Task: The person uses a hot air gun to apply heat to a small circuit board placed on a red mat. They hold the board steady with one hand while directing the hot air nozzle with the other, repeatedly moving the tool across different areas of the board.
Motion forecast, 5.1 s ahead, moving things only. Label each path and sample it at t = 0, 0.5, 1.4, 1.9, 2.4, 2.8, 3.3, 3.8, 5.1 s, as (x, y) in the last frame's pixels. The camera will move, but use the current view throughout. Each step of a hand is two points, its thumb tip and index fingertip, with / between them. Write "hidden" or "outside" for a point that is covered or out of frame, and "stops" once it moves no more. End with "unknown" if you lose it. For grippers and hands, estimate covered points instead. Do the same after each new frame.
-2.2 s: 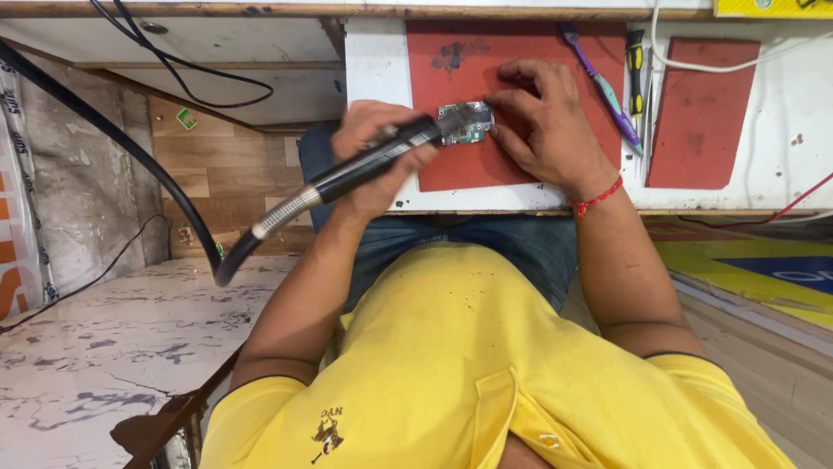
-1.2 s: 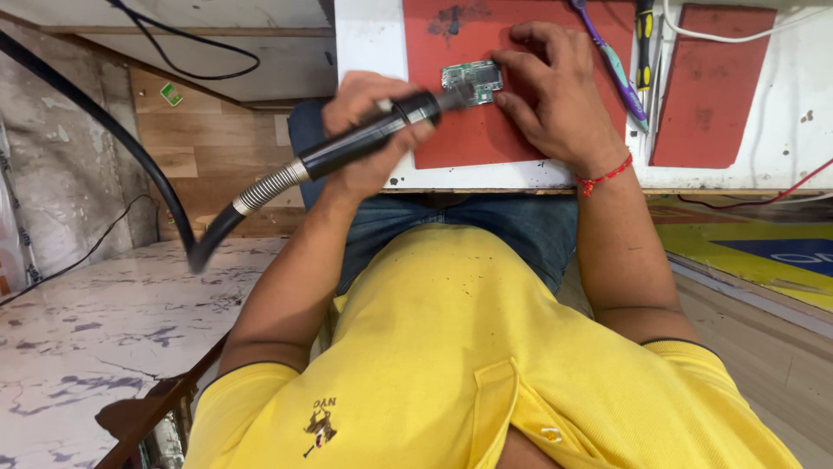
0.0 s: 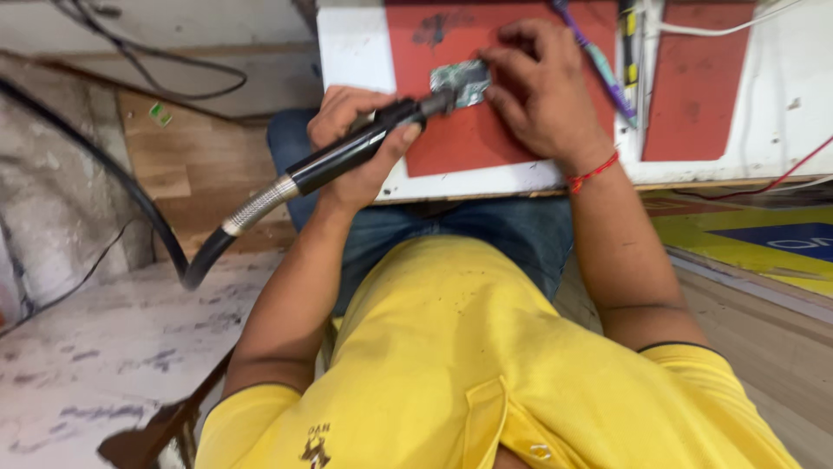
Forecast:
black hot air gun: (354, 147) (357, 144) (360, 153) (370, 161) (362, 148) (370, 156) (369, 152) (377, 155) (367, 149)
left hand: (423, 136)/(399, 112) (423, 135)/(403, 111) (410, 130)/(387, 108) (431, 151)/(404, 110) (423, 145)/(397, 95) (433, 156)/(408, 108) (427, 144)/(402, 103) (435, 152)/(409, 109) (425, 136)/(401, 103)

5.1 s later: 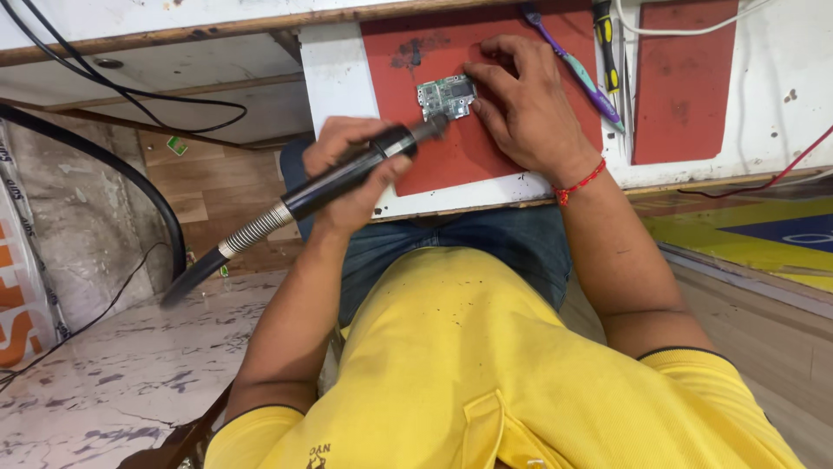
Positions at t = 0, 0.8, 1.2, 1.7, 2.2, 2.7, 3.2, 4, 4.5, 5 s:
black hot air gun: (349, 173) (344, 168) (337, 169) (334, 165) (332, 161) (330, 170) (342, 170) (329, 160) (336, 167) (333, 170)
left hand: (405, 156)/(380, 126) (402, 159)/(374, 121) (395, 161)/(372, 124) (395, 156)/(375, 127) (385, 145)/(361, 117) (364, 147)/(361, 131) (386, 143)/(370, 123) (383, 145)/(370, 123) (387, 147)/(370, 121) (379, 149)/(363, 124)
right hand: (475, 106)/(469, 69) (470, 111)/(469, 84) (471, 112)/(467, 81) (472, 109)/(467, 71) (471, 110)/(465, 72) (469, 114)/(465, 75) (469, 116)/(465, 82) (471, 114)/(466, 74) outside outside

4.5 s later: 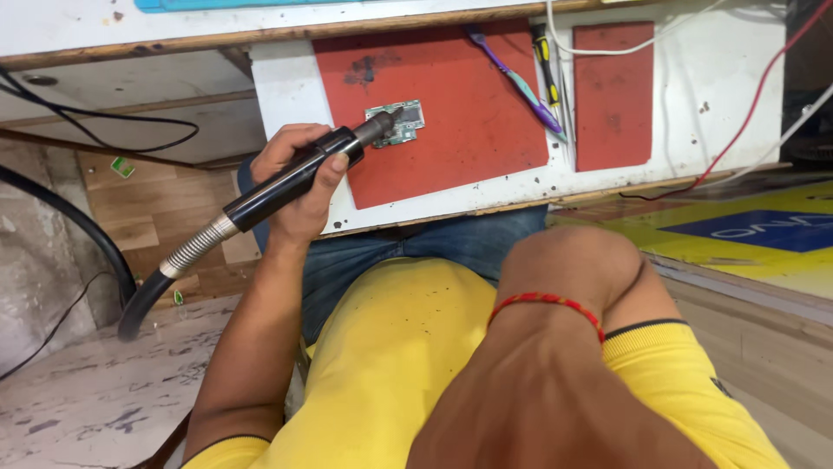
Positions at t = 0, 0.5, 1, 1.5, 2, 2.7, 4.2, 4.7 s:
black hot air gun: (294, 180) (291, 183) (301, 189) (305, 184) (277, 171) (316, 183) (293, 173) (312, 175)
left hand: (344, 159)/(327, 135) (337, 161)/(320, 138) (349, 172)/(335, 148) (358, 169)/(337, 145) (323, 148)/(305, 128) (363, 170)/(340, 144) (352, 162)/(334, 136) (367, 166)/(348, 137)
right hand: outside outside (413, 133)/(408, 102) (428, 128)/(414, 101) (426, 126)/(415, 96) stops

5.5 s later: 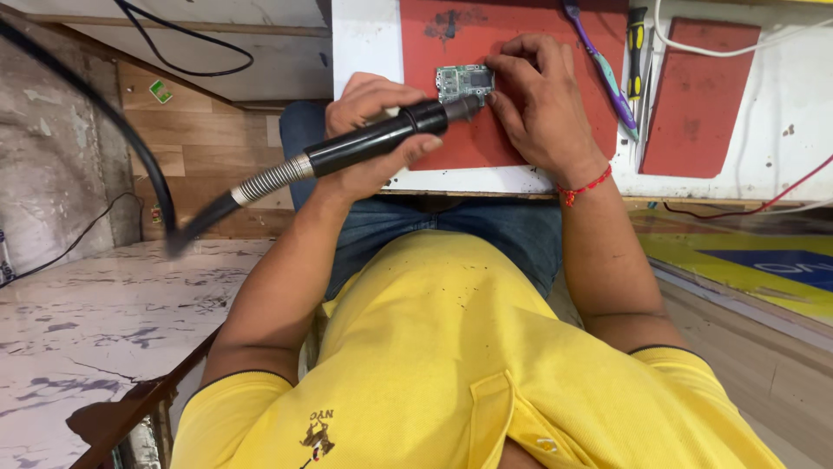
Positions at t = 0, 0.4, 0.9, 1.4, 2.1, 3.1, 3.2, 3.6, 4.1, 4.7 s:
black hot air gun: (376, 138) (360, 121) (360, 123) (359, 122) (358, 117) (359, 120) (381, 137) (369, 127) (365, 129) (369, 142)
left hand: (436, 134)/(415, 95) (434, 125)/(410, 89) (431, 123)/(406, 84) (431, 122)/(403, 81) (434, 120)/(410, 88) (430, 122)/(405, 85) (435, 122)/(410, 87) (433, 124)/(410, 91) (431, 126)/(409, 93) (419, 128)/(403, 96)

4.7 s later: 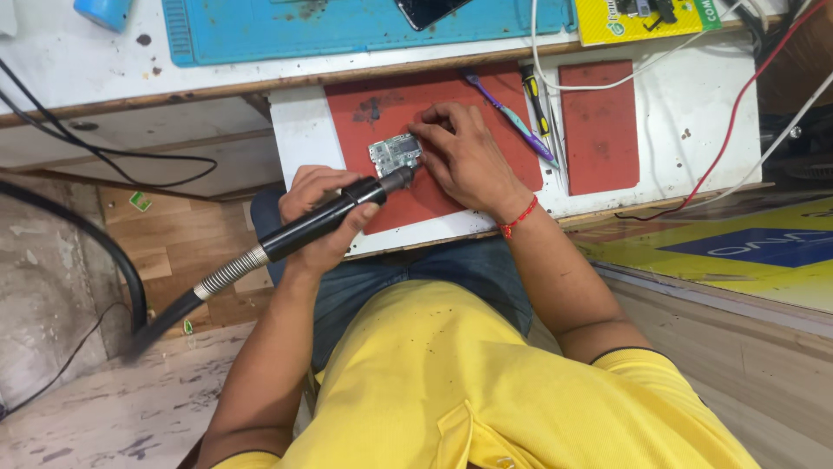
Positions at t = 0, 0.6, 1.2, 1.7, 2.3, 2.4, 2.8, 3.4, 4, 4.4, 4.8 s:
black hot air gun: (323, 219) (312, 211) (317, 214) (302, 209) (304, 212) (311, 208) (302, 208) (316, 216) (318, 214) (323, 217) (303, 216)

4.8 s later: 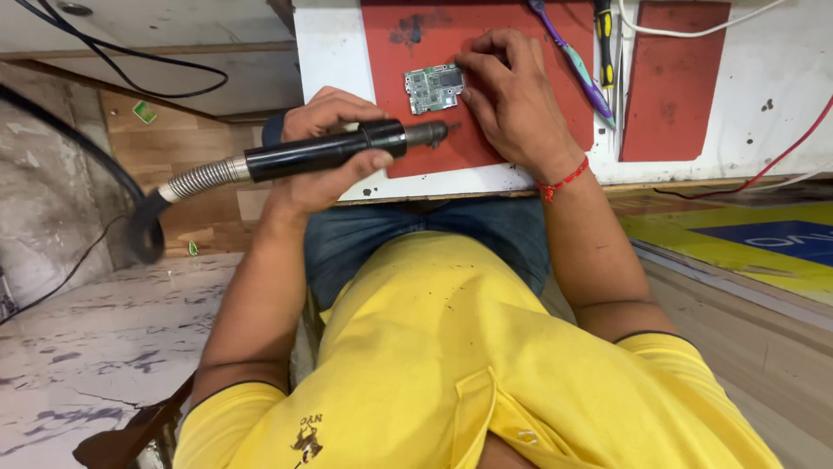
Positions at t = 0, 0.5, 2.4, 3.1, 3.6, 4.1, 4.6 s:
black hot air gun: (325, 150) (338, 157) (325, 144) (340, 157) (328, 161) (330, 167) (324, 156)
left hand: (391, 153)/(379, 119) (394, 154)/(381, 122) (387, 138)/(362, 105) (393, 147)/(369, 112) (375, 143)/(354, 107) (381, 151)/(363, 114) (375, 139)/(355, 107)

